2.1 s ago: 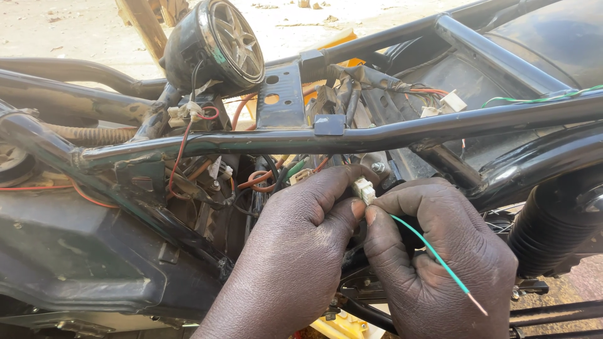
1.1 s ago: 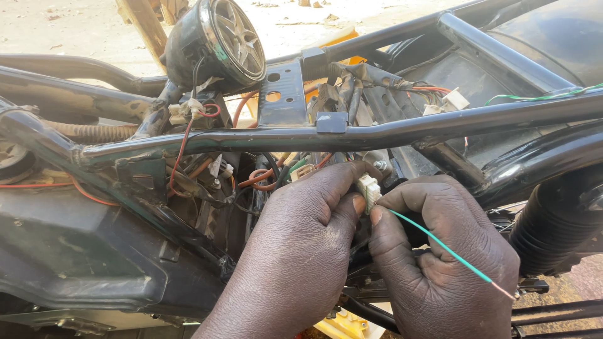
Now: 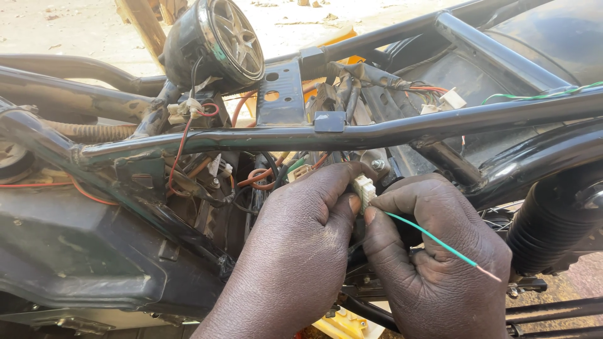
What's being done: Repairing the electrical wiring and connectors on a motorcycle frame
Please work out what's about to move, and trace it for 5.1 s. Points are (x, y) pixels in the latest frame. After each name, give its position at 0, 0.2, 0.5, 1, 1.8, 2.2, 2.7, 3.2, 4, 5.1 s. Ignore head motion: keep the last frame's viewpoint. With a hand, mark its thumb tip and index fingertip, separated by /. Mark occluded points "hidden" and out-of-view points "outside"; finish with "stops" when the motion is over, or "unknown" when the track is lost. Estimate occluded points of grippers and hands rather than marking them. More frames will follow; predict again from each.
short green wire with stripped ends: (436, 240) (435, 237) (429, 244) (463, 240) (439, 239) (441, 237) (445, 238) (445, 242) (442, 242) (471, 210)
white multi-pin connector: (365, 191) (364, 191) (363, 188) (357, 186) (361, 191) (364, 189) (365, 189) (365, 189) (368, 188) (338, 188)
left hand: (353, 202)/(379, 177) (353, 202)/(379, 174) (354, 201)/(382, 173) (355, 196)/(384, 168) (352, 202)/(380, 173) (355, 198)/(381, 174) (354, 197)/(378, 174) (353, 198)/(379, 172) (356, 200)/(382, 166) (359, 220)/(364, 189)
right hand: (377, 208)/(373, 212) (379, 206)/(374, 215) (377, 214)/(377, 207) (397, 209)/(390, 206) (387, 213)/(383, 208) (386, 214)/(386, 211) (385, 212)/(384, 217) (384, 208)/(383, 214) (385, 210)/(383, 217) (394, 211)/(380, 208)

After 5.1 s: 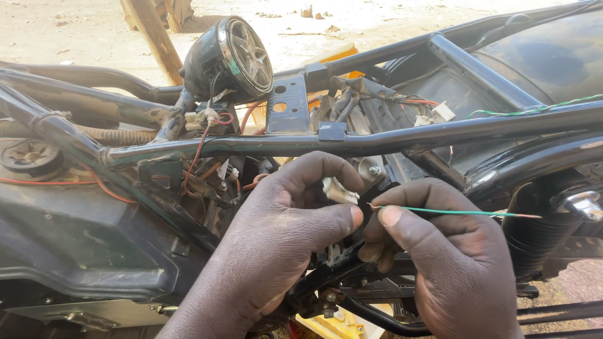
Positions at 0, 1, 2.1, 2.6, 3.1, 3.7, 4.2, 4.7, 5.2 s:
short green wire with stripped ends: (455, 212) (447, 202) (449, 202) (449, 201) (463, 200) (472, 201) (475, 198) (464, 211) (469, 205)
white multi-pin connector: (340, 191) (344, 200) (338, 198) (341, 199) (345, 199) (342, 197) (363, 191) stops
left hand: (358, 219)/(363, 192) (370, 219)/(370, 216) (361, 208)/(362, 221) (366, 207)/(360, 219) (374, 211)/(381, 203) (380, 205)/(380, 195) (372, 217)/(376, 170) (380, 212)/(376, 164) (363, 215)/(382, 186)
right hand: (389, 212)/(377, 210) (397, 194)/(396, 228) (391, 203)/(389, 215) (402, 192)/(408, 223) (420, 181)/(422, 222) (411, 189)/(406, 187) (406, 192)/(401, 175) (403, 196)/(396, 180) (400, 195)/(395, 181)

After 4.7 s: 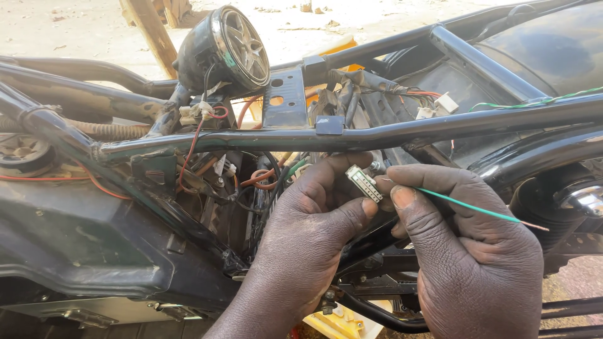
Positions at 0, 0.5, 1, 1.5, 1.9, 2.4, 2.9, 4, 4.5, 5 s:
short green wire with stripped ends: (466, 205) (471, 199) (471, 201) (463, 213) (459, 212) (452, 218) (443, 214) (440, 227) (435, 238) (441, 236)
left hand: (379, 206)/(375, 158) (361, 209)/(381, 180) (374, 207)/(387, 166) (372, 201)/(391, 186) (368, 203)/(382, 192) (371, 205)/(387, 188) (369, 206)/(388, 186) (368, 212)/(388, 172) (360, 213)/(378, 167) (359, 207)/(377, 172)
right hand: (403, 190)/(395, 173) (400, 189)/(394, 175) (403, 186)/(393, 174) (398, 190)/(389, 179) (397, 192)/(389, 178) (393, 192)/(386, 180) (388, 190)/(384, 184) (382, 192)/(381, 202) (388, 201)/(382, 194) (390, 205)/(385, 198)

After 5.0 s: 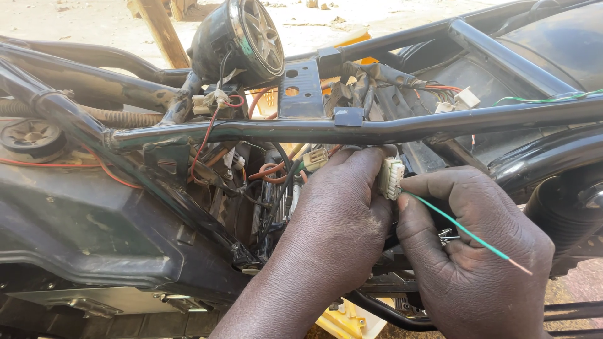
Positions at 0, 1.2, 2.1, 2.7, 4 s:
short green wire with stripped ends: (464, 230) (465, 224) (496, 219) (474, 227) (461, 231)
left hand: (377, 200)/(396, 165) (379, 204)/(398, 162) (378, 200)/(387, 178) (377, 204)/(383, 188) (377, 203)/(390, 174)
right hand: (411, 197)/(406, 190) (410, 195)/(407, 187) (426, 190)/(417, 188) (413, 194)/(406, 195) (403, 192)/(405, 199)

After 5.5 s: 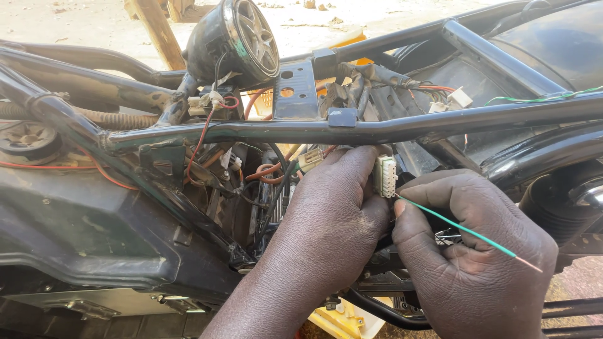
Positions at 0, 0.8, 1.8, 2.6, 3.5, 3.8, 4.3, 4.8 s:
short green wire with stripped ends: (466, 230) (458, 224) (454, 228) (469, 241) (452, 230) (451, 235) (452, 235) (446, 239)
right hand: (408, 200)/(403, 197) (397, 199)/(402, 195) (401, 199)/(399, 202) (412, 206)/(404, 202) (400, 199)/(398, 210) (400, 206)/(398, 193) (406, 206)/(397, 201) (400, 207)/(401, 193)

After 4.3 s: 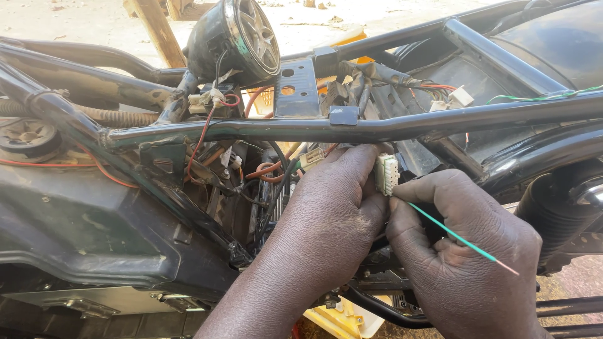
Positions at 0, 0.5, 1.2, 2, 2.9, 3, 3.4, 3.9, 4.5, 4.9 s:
short green wire with stripped ends: (452, 234) (447, 238) (447, 226) (449, 231) (442, 227) (446, 223) (430, 231) (442, 218) (465, 218) (447, 221)
left hand: (370, 201)/(377, 184) (372, 200)/(383, 181) (377, 200)/(375, 191) (376, 201)/(372, 195) (391, 173)/(405, 161) (393, 172)/(406, 163) (382, 174)/(402, 157) (384, 176)/(401, 163) (305, 155)/(312, 151) (309, 171)/(311, 135)
right hand: (406, 205)/(397, 200) (401, 206)/(401, 192) (403, 200)/(403, 204) (403, 203)/(407, 206) (399, 201)/(399, 201) (396, 200)/(398, 201) (385, 204)/(389, 204) (382, 204)/(387, 216) (397, 210)/(401, 226) (383, 216)/(389, 229)

